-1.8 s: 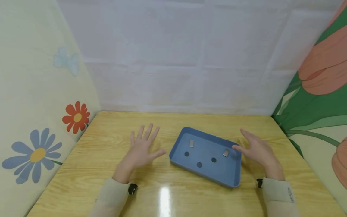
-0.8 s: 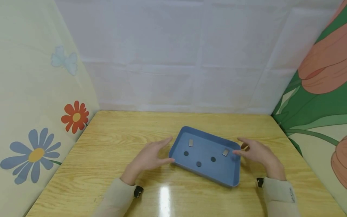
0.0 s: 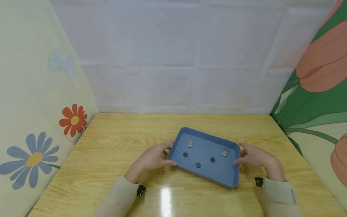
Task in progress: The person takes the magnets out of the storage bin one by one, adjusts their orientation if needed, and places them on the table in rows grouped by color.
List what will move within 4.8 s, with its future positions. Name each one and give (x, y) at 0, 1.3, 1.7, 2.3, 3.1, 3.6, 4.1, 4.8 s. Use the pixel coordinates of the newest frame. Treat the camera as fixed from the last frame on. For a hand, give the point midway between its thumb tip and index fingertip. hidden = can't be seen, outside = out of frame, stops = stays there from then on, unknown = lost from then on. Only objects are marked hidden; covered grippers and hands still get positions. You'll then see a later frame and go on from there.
blue plastic tray: (204, 157) (212, 149) (214, 148) (218, 144) (220, 141) stops
silver rectangular magnet: (190, 143) (195, 141) (196, 140) (199, 138) (201, 136) stops
silver rectangular magnet: (224, 153) (228, 144) (230, 142) (231, 137) (232, 134) stops
black round magnet: (185, 154) (192, 152) (195, 150) (199, 148) (201, 146) stops
left hand: (170, 151) (180, 153) (182, 156) (187, 156) (191, 154) (192, 154) (192, 153) (196, 138)
right hand: (231, 152) (235, 144) (237, 144) (239, 144) stops

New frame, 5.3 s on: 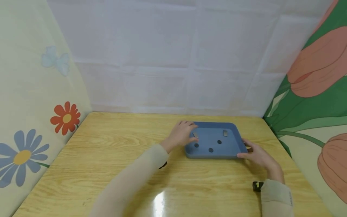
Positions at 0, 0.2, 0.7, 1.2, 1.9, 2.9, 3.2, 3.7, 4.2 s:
silver rectangular magnet: (196, 135) (196, 135) (196, 135) (195, 135) (197, 136) (200, 130) (201, 128) (199, 125) (184, 124)
left hand: (192, 133) (193, 132) (192, 133) (193, 134) (191, 136) (193, 131) (193, 129) (191, 127) (176, 126)

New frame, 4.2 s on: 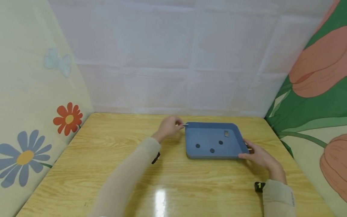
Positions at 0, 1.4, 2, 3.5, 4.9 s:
silver rectangular magnet: (185, 125) (171, 131) (171, 136) stops
left hand: (178, 127) (163, 133) (164, 137) (166, 133) (198, 129)

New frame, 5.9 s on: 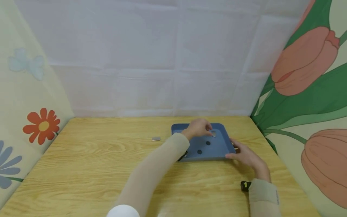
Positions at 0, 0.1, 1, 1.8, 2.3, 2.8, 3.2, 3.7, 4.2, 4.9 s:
silver rectangular magnet: (214, 134) (214, 134) (214, 134) (215, 135) (218, 136) (221, 133) (222, 126) (217, 124) (208, 122) (185, 118)
left hand: (207, 133) (208, 133) (208, 133) (210, 137) (210, 137) (213, 133) (215, 127) (210, 124) (200, 122) (178, 119)

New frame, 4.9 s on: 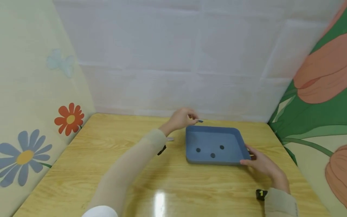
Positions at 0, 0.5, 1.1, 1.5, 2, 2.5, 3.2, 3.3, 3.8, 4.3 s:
silver rectangular magnet: (200, 121) (181, 124) (162, 125) (154, 129) (152, 137) stops
left hand: (192, 121) (174, 124) (154, 127) (148, 131) (145, 138) (145, 139) (145, 138) (147, 136) (156, 133) (170, 132)

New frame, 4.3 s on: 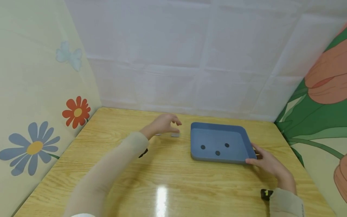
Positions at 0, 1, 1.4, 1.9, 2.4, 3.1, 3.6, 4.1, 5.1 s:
black round magnet: (203, 147) (203, 147) (203, 147) (203, 147) (204, 147) (204, 146) (207, 139) (203, 133) (182, 135)
left hand: (175, 129) (199, 140) (200, 143) (199, 146) (200, 148) (199, 148) (202, 141) (199, 136) (178, 138)

